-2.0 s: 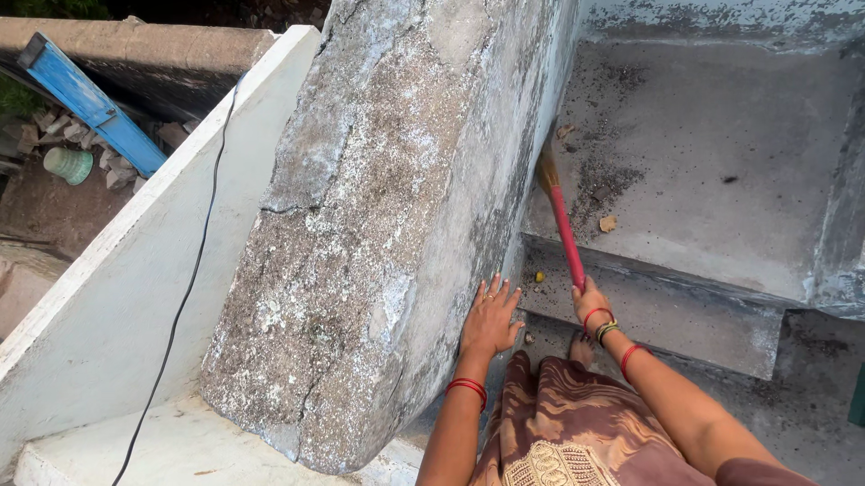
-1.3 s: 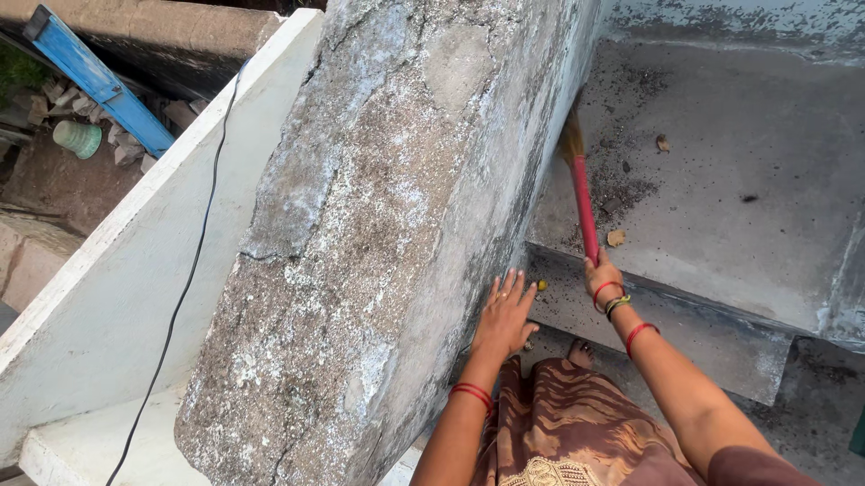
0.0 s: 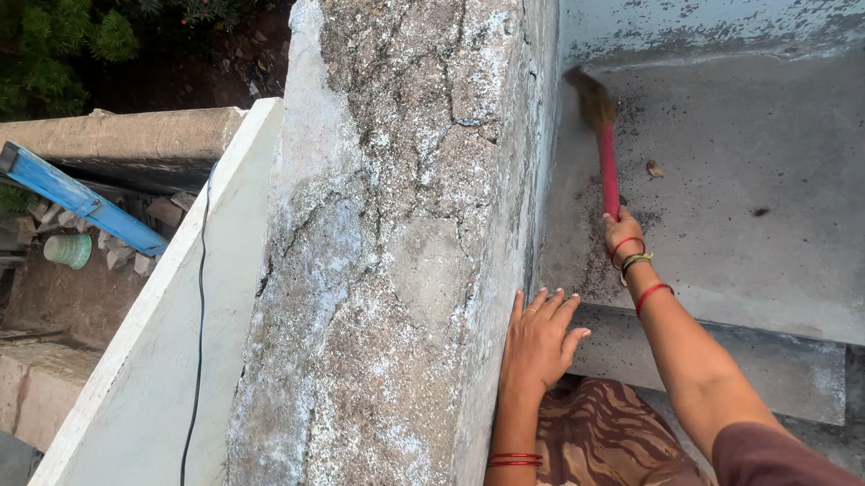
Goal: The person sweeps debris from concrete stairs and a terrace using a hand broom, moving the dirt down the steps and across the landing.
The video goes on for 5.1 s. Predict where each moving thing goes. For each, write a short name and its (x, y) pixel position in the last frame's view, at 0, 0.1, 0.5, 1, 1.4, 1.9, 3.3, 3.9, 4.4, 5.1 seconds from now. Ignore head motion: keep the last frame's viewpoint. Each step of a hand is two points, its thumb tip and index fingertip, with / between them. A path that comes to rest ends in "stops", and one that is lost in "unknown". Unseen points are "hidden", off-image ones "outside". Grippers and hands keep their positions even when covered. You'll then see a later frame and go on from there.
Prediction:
grass hand broom with pink handle: (605, 146) (609, 156) (598, 164) (606, 173) (607, 161) (627, 172) (718, 336) (653, 301) (583, 281) (588, 321)
curled brown dry leaf: (654, 169) (654, 169) (654, 169) (654, 169) (654, 169) (654, 169) (797, 268) (847, 315) stops
left hand: (587, 330)/(573, 295) (590, 329)/(577, 296) (586, 346)/(577, 313) (577, 334)/(570, 305) (576, 333)/(569, 306) (574, 333)/(567, 308) (578, 330)/(570, 306) (584, 372)/(575, 343) (590, 406)/(587, 375) (585, 405)/(581, 375)
right hand: (598, 217)/(608, 207) (587, 235)/(597, 226) (580, 237)/(583, 233) (584, 260)/(590, 254) (581, 239)/(590, 229) (620, 235)/(618, 239) (665, 417)/(668, 420) (638, 361)/(636, 366) (592, 352)/(609, 331) (592, 399)/(593, 387)

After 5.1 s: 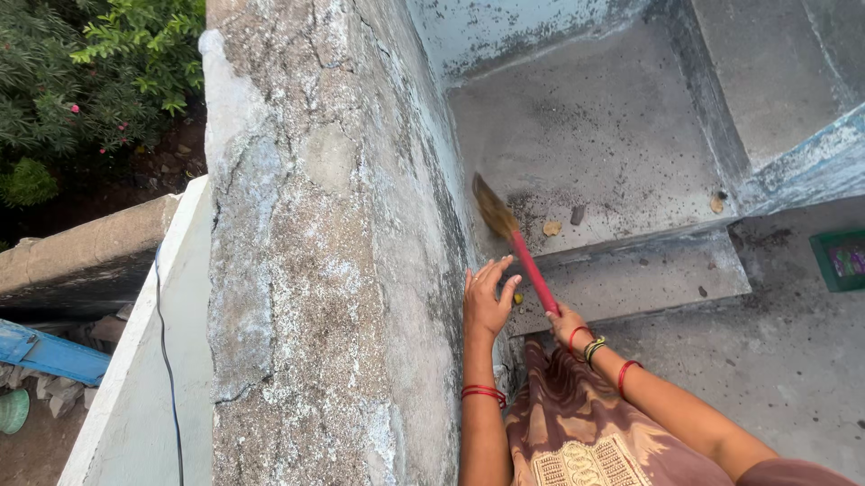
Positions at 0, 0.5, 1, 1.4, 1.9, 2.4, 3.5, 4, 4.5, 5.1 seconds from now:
grass hand broom with pink handle: (522, 250) (580, 304) (619, 336) (545, 323) (602, 336) (664, 342) (526, 292) (530, 221) (510, 195) (520, 140)
left hand: (518, 277)/(510, 259) (516, 277)/(507, 257) (524, 292)/(517, 274) (534, 310)/(525, 288) (527, 343)/(517, 321) (515, 356)/(502, 330) (498, 294)/(494, 276) (500, 280)/(495, 264) (512, 245)/(505, 228) (497, 230)/(492, 217)
right hand: (544, 310)/(544, 306) (609, 392)/(621, 364) (635, 414)/(634, 412) (587, 386)/(591, 366) (637, 439)/(633, 419) (675, 405)/(672, 409) (578, 358)/(586, 331) (553, 289)/(564, 269) (542, 261)/(552, 242) (522, 194)/(528, 193)

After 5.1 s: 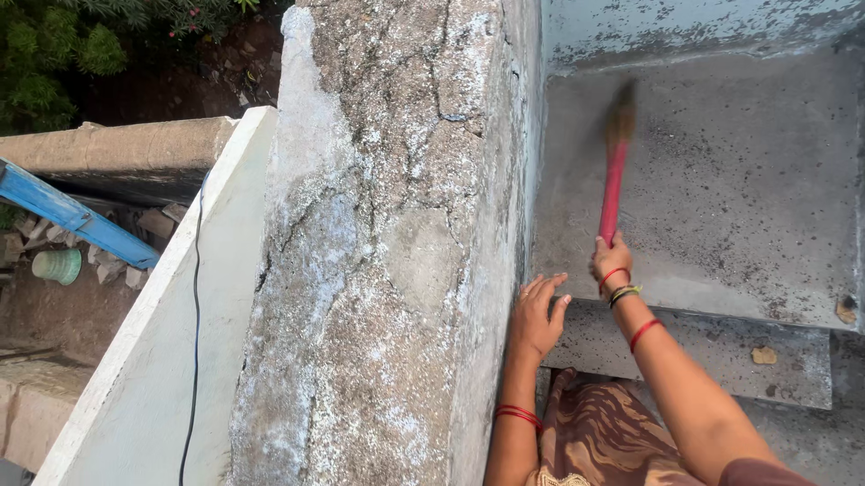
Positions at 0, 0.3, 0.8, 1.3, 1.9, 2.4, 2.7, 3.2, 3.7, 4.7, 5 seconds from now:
grass hand broom with pink handle: (615, 169) (578, 149) (591, 147) (611, 158) (570, 208) (640, 272) (599, 262) (574, 311) (660, 366) (716, 243) (593, 189)
left hand: (566, 298)/(563, 277) (562, 296)/(560, 277) (561, 296)/(559, 278) (559, 297)/(558, 280) (559, 290)/(558, 274) (556, 291)/(555, 275) (554, 292)/(552, 273) (564, 295)/(563, 276) (577, 295)/(577, 276) (591, 262)/(588, 245) (589, 261)/(587, 244)
right hand: (597, 235)/(604, 232) (595, 209)/(605, 198) (590, 217)/(602, 207) (623, 226)/(630, 227) (589, 290)/(602, 289) (627, 386)/(639, 379) (608, 347)/(623, 321) (599, 400)/(610, 368) outside/(687, 449) (669, 333)/(693, 319) (609, 276)/(619, 255)

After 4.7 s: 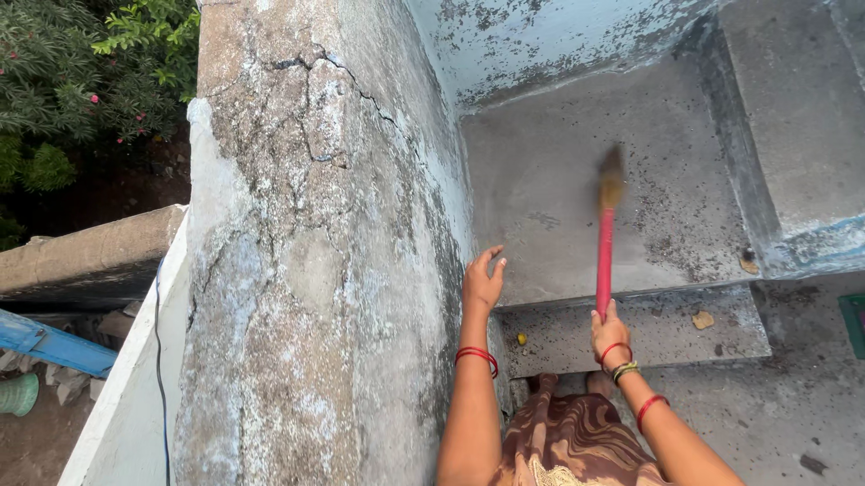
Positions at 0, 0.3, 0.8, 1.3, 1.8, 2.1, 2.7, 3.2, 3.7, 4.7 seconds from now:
grass hand broom with pink handle: (607, 229) (505, 205) (522, 170) (587, 157) (603, 125) (633, 113) (627, 193) (590, 165) (497, 152) (661, 97)
left hand: (502, 262)/(499, 249) (501, 261)/(499, 248) (496, 262)/(495, 251) (497, 257)/(497, 247) (490, 255)/(489, 245) (496, 258)/(495, 247) (499, 256)/(498, 246) (492, 258)/(491, 248) (483, 258)/(483, 249) (482, 254)/(482, 245)
right hand: (589, 313)/(608, 297) (533, 275)/(539, 255) (525, 249)/(539, 231) (561, 234)/(577, 225) (603, 186)/(611, 177) (613, 179)/(633, 164) (579, 253)/(584, 253) (579, 236)/(584, 233) (529, 213)/(535, 196) (643, 154)/(646, 149)

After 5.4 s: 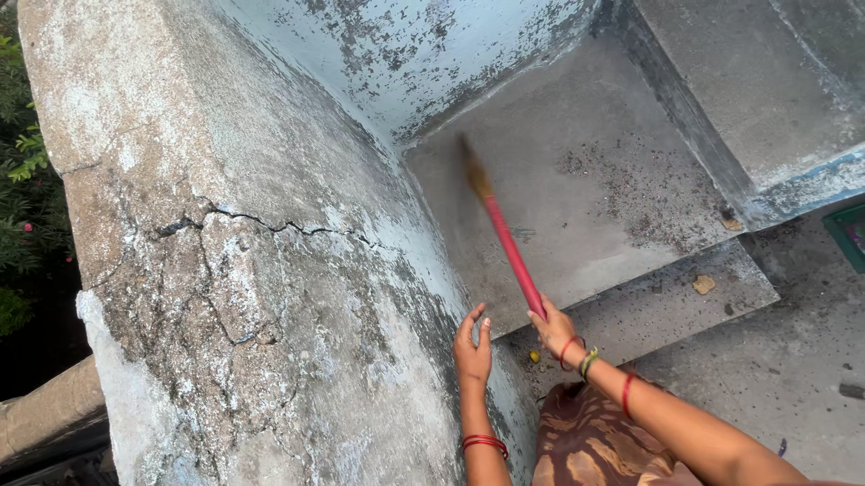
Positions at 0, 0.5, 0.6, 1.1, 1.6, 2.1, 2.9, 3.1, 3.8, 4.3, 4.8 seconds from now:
grass hand broom with pink handle: (501, 229) (675, 279) (671, 294) (546, 251) (477, 224) (602, 132) (654, 346) (612, 305) (803, 475) (799, 375) (785, 356)
left hand: (486, 319)/(483, 305) (490, 323)/(484, 307) (491, 322)/(485, 307) (495, 344)/(487, 326) (492, 336)/(486, 320) (488, 327)/(484, 314) (543, 344)/(535, 322) (584, 367)/(574, 342) (568, 404)/(559, 380) (658, 438)/(645, 408) (668, 459)/(638, 431)
right hand: (531, 314)/(540, 291) (683, 370)/(692, 348) (689, 413)/(704, 386) (595, 304)/(596, 289) (534, 276)/(532, 252) (613, 189)/(613, 190) (657, 448)/(656, 450) (628, 399)/(636, 391) outside outside/(844, 452) (822, 465)/(837, 432)

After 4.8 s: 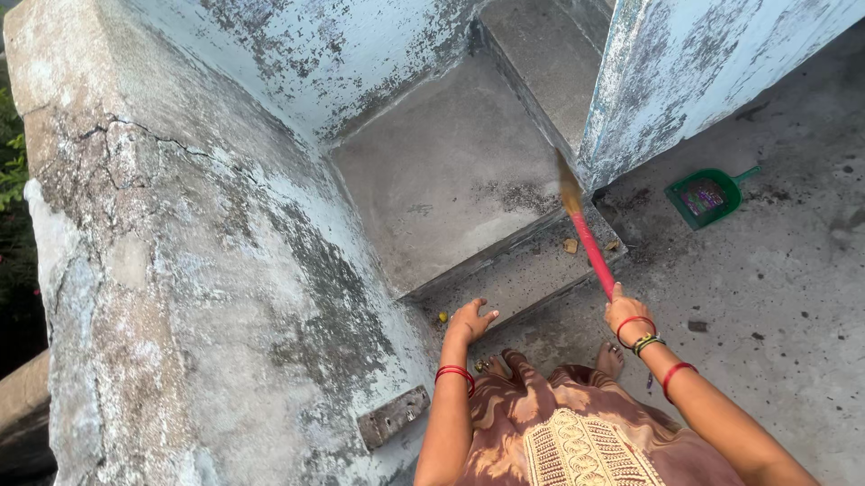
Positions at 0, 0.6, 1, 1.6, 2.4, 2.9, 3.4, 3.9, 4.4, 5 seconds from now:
grass hand broom with pink handle: (580, 224) (595, 214) (583, 206) (565, 185) (543, 243) (552, 270) (570, 274) (576, 254) (584, 258) (600, 207)
left hand: (496, 312)/(483, 301) (530, 305)/(511, 294) (525, 312)/(505, 301) (489, 299)/(473, 287) (469, 286)/(457, 275) (484, 278)/(476, 265) (490, 283)/(482, 271) (495, 285)/(486, 273) (531, 329)/(507, 300) (583, 327)/(544, 296)
right hand: (608, 302)/(621, 278) (619, 282)/(636, 256) (618, 267)/(625, 243) (595, 257)/(600, 230) (605, 310)/(605, 283) (627, 340)/(629, 319) (636, 342)/(636, 313) (630, 326)/(636, 302) (665, 358)/(674, 355) (667, 282)/(679, 275)

